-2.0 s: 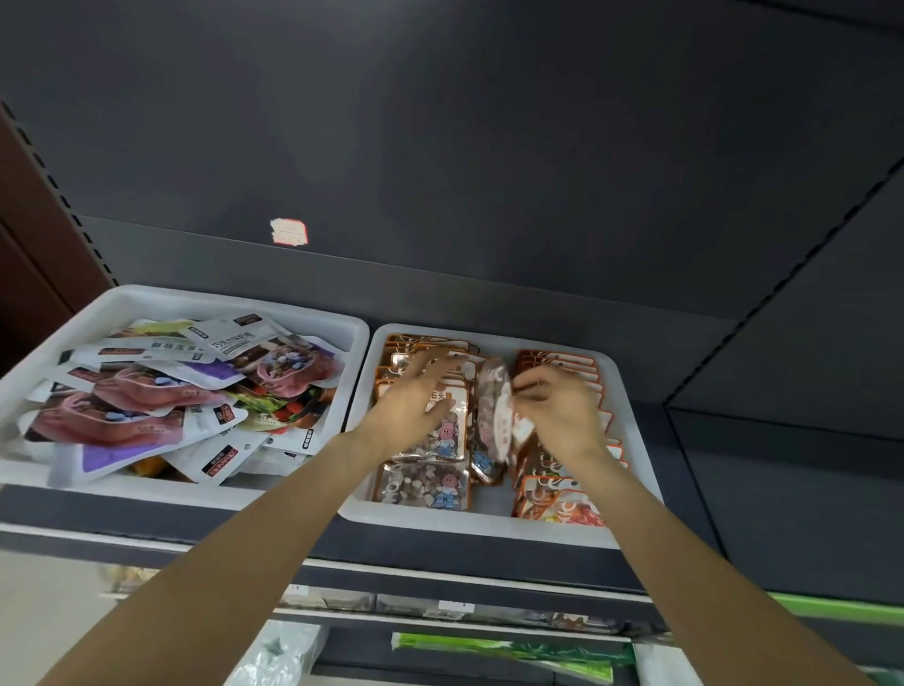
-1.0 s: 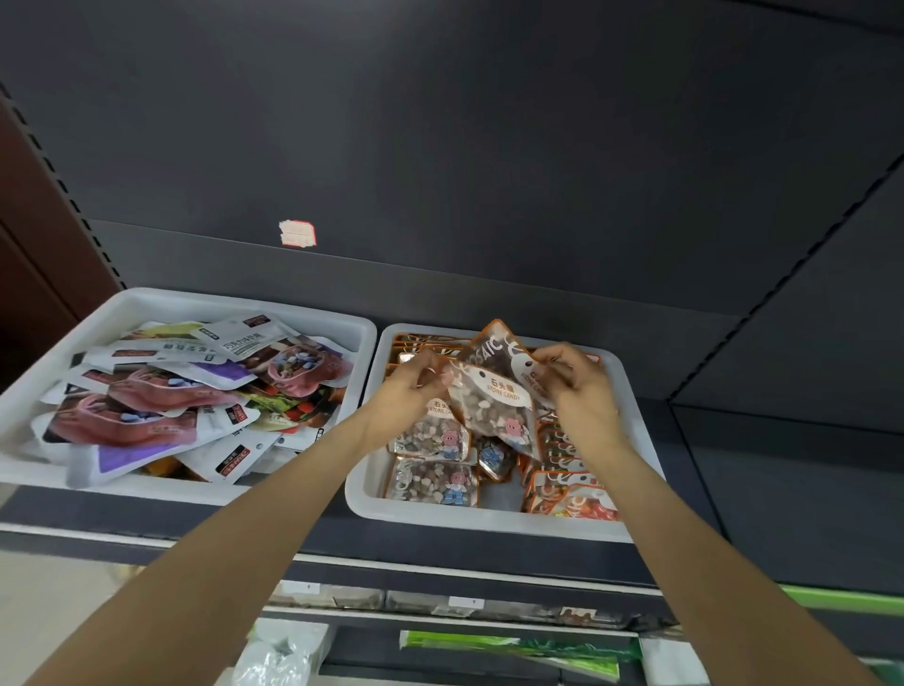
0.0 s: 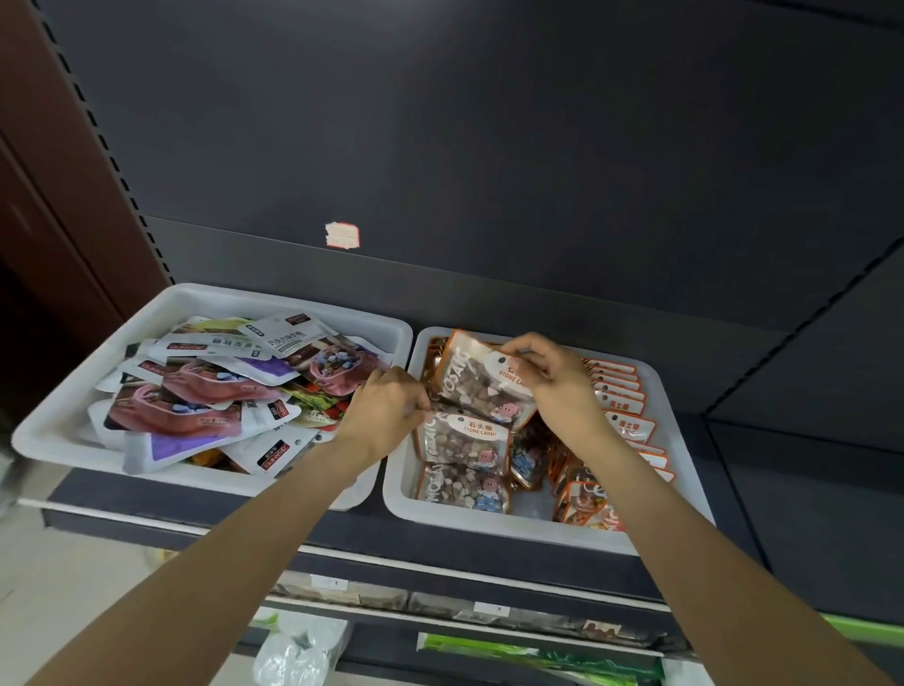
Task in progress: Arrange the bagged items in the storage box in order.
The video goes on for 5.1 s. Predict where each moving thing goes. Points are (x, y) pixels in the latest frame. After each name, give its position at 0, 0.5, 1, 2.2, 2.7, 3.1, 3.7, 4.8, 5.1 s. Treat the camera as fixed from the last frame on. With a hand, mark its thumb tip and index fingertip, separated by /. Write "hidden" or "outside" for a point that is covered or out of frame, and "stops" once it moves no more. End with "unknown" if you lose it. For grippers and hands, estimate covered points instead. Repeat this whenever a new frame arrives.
clear stone candy bag with orange trim: (483, 382) (477, 374) (471, 401) hidden hidden hidden hidden hidden hidden
clear stone candy bag with orange trim: (463, 489) (463, 489) (463, 489) (463, 489) (472, 482) (469, 487) (531, 468) (480, 476) (502, 476)
left hand: (424, 407)/(424, 407) (426, 417)/(424, 418) (427, 415)/(426, 415) (460, 434)/(473, 365) (464, 429)/(467, 360) (462, 433)/(467, 362) (462, 434)/(469, 365) (506, 434)/(516, 392) (530, 449)/(542, 393)
right hand: (508, 359)/(498, 357) (505, 345)/(493, 341) (485, 397)/(474, 383) (480, 482)/(502, 417) (508, 476)/(517, 411) (492, 487)/(502, 449) (566, 434)/(553, 418) (555, 428)/(549, 405) (561, 446)/(562, 398)

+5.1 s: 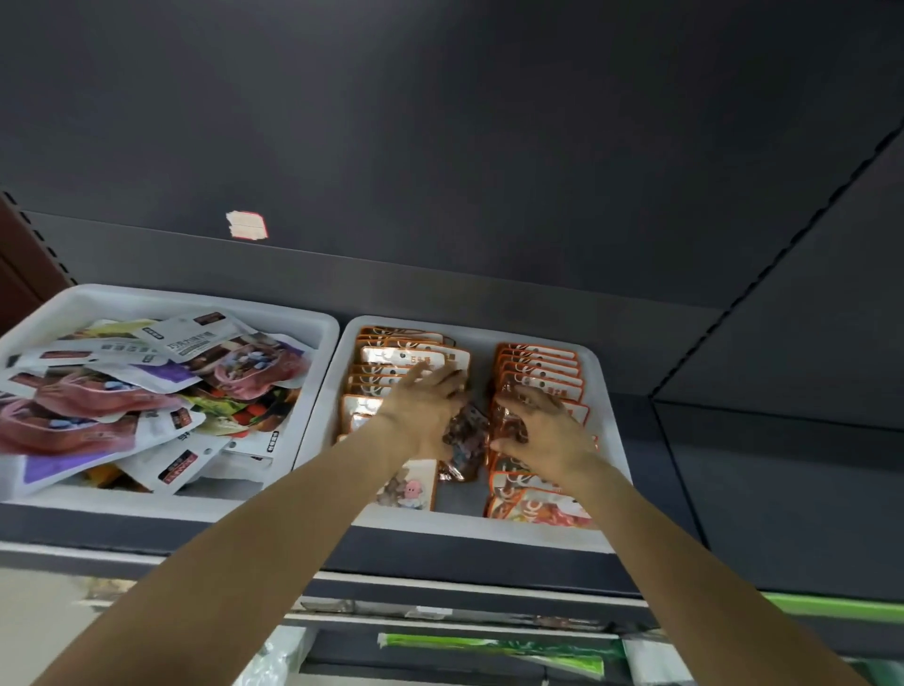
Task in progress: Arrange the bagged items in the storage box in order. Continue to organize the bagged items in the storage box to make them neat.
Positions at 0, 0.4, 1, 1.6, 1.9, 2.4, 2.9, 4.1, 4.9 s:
clear stone candy bag with orange trim: (466, 436) (472, 442) (471, 441) (467, 430) (462, 425) (463, 445) (487, 387) (485, 350) (469, 335)
clear stone candy bag with orange trim: hidden hidden hidden hidden hidden hidden hidden (400, 330) (379, 318)
left hand: (460, 444)/(475, 384) (468, 472)/(477, 432) (456, 467)/(466, 424) (462, 418)/(475, 401) (466, 396)/(466, 379) (439, 426)/(435, 368) (415, 401)/(416, 365) (366, 298)/(369, 300) (334, 292)/(342, 294)
right hand: (491, 439)/(495, 389) (515, 440)/(506, 394) (519, 438)/(511, 403) (520, 437)/(511, 405) (513, 403)/(506, 390) (465, 403)/(477, 409) (512, 382)/(514, 380) (519, 339)/(511, 334) (505, 338)/(503, 335)

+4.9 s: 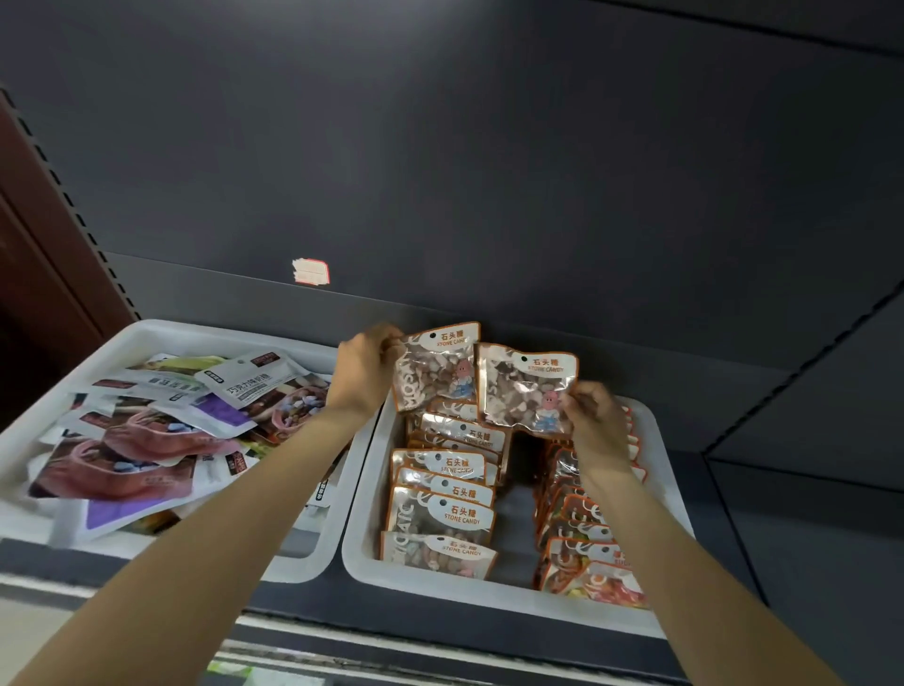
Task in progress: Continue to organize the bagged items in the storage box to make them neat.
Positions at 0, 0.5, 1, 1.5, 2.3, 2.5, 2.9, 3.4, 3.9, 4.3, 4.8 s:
clear stone candy bag with orange trim: (525, 389) (477, 408) hidden hidden hidden hidden hidden hidden hidden hidden hidden
clear stone candy bag with orange trim: (435, 368) (416, 360) (446, 380) (551, 379) (462, 443) (461, 444) hidden hidden hidden hidden hidden
clear stone candy bag with orange trim: hidden hidden hidden hidden hidden hidden (498, 477) (495, 478) (496, 476) (515, 466) (559, 418)
left hand: (392, 341)/(399, 342) (369, 336)/(373, 334) (402, 349)/(407, 351) (458, 422)/(457, 390) (448, 476)/(462, 466) (455, 475)/(463, 460) (437, 471)/(447, 462) (436, 471)/(447, 462) (430, 473)/(438, 464) (443, 477)/(452, 453) (453, 472)/(470, 443)
right hand: (563, 394)/(561, 391) (506, 411)/(509, 405) (489, 397)/(508, 360) (574, 385)/(571, 389) (495, 437)/(486, 417) (498, 438)/(488, 422) (499, 452)/(503, 439) (492, 475)/(491, 473) (512, 465)/(497, 457) (542, 436)/(526, 425) (593, 399)/(581, 395)

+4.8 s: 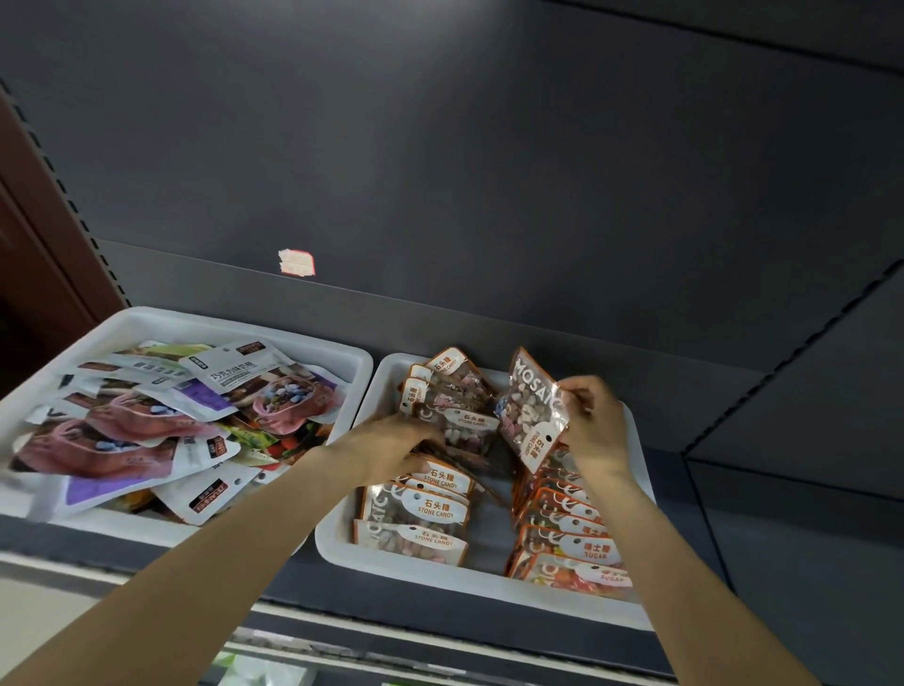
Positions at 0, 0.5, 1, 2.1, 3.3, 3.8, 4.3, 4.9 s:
clear stone candy bag with orange trim: (533, 410) (524, 382) (480, 421) (456, 463) hidden hidden hidden hidden
clear stone candy bag with orange trim: (463, 378) (463, 378) (463, 378) (463, 378) (463, 378) (464, 390) (444, 390) (438, 382)
bunch of stone candy bags: (455, 421) (452, 420) (431, 404) (445, 419) (437, 428) stops
left hand: (430, 462)/(448, 434) (416, 411)/(419, 391) (414, 389)/(417, 389) (400, 462)/(417, 457) (396, 405)/(403, 408) (413, 418)/(426, 370) (405, 422)/(423, 381) (395, 416)/(411, 370)
right hand: (568, 393)/(556, 388) (569, 361)/(556, 358) (493, 385)/(479, 385) (483, 469)/(470, 442) (470, 440)/(471, 417) (512, 396)/(511, 388) (480, 389)/(470, 383) (468, 427)/(469, 385)

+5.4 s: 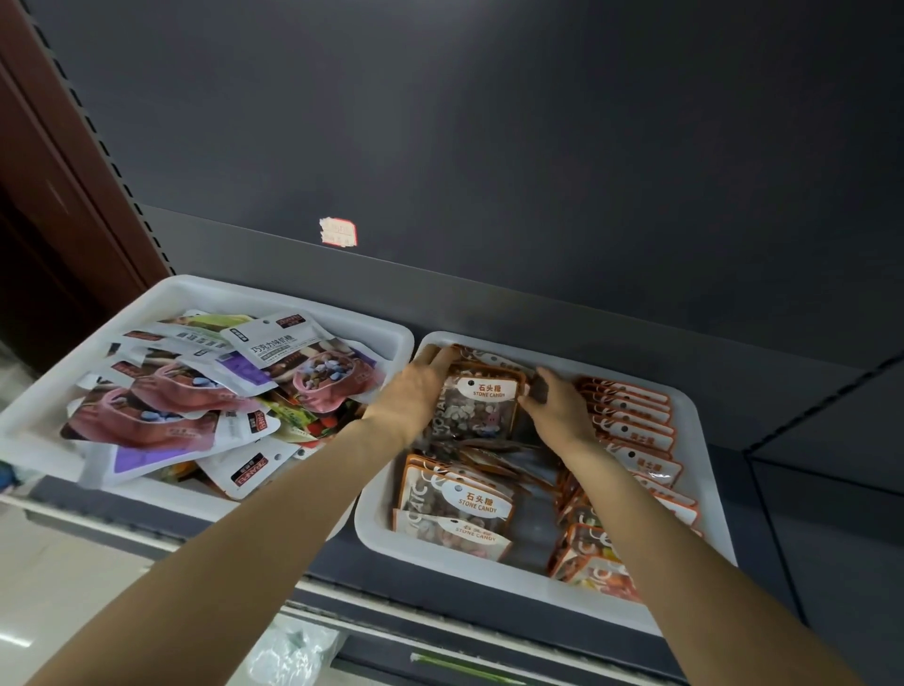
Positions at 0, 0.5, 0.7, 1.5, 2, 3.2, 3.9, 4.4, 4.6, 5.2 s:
bunch of stone candy bags: (476, 405) (484, 408) (484, 409) (483, 381) (483, 381) (485, 386) (484, 388) (480, 393) stops
left hand: (434, 403)/(459, 352) (441, 409)/(478, 351) (455, 397)/(480, 354) (436, 392)/(444, 401) (429, 403)/(449, 381) (458, 407)/(458, 343) (443, 399)/(460, 361) (432, 401)/(454, 381) (428, 442)/(446, 409) (417, 465)/(441, 409)
right hand: (521, 390)/(533, 364) (523, 419)/(518, 374) (521, 460)/(516, 401) (505, 422)/(500, 412) (520, 416)/(510, 411) (499, 389)/(533, 357) (504, 436)/(502, 395) (514, 424)/(516, 399) (526, 448)/(528, 430) (490, 492)/(491, 457)

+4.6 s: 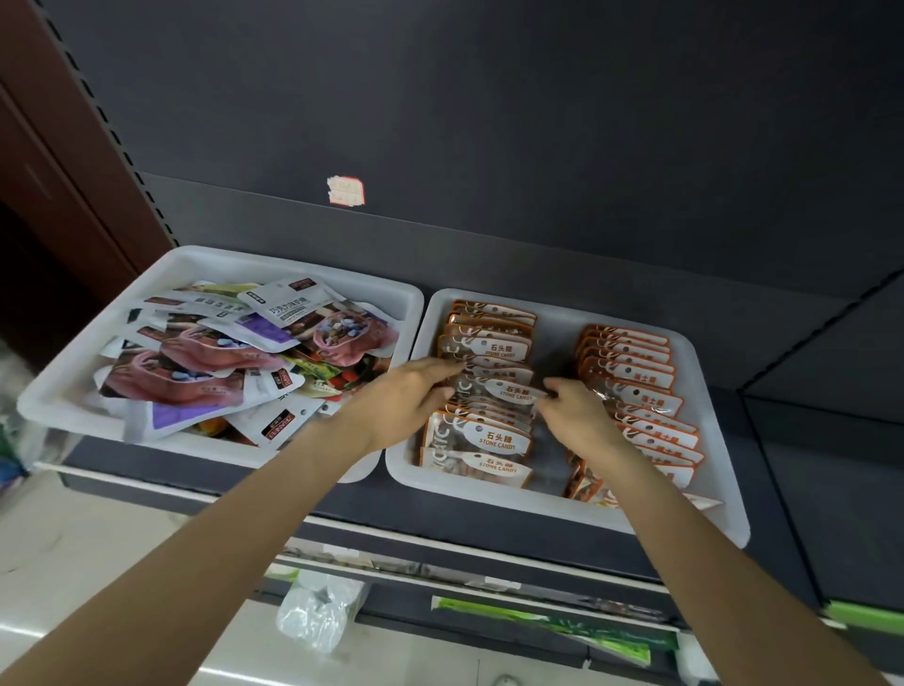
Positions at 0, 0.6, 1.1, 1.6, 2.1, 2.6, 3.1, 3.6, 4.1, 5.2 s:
row of orange candy bags: (631, 410) (631, 410) (631, 410) (631, 410) (631, 410) (631, 410) (637, 421) (637, 420) (657, 423) (636, 419)
left hand: (448, 387)/(461, 358) (438, 410)/(457, 358) (466, 449)/(471, 428) (451, 426)/(457, 431) (450, 380)/(460, 345) (468, 333)/(467, 299) (621, 396)/(621, 381) (632, 406)/(623, 388) (669, 472)/(641, 457) (610, 406)/(576, 389)
right hand: (538, 389)/(538, 375) (508, 430)/(507, 399) (523, 429)/(529, 397) (513, 423)/(505, 399) (498, 383)/(491, 377) (496, 328)/(512, 306) (692, 416)/(683, 377) (672, 427)/(658, 388) (676, 477)/(669, 442) (683, 401)/(668, 373)

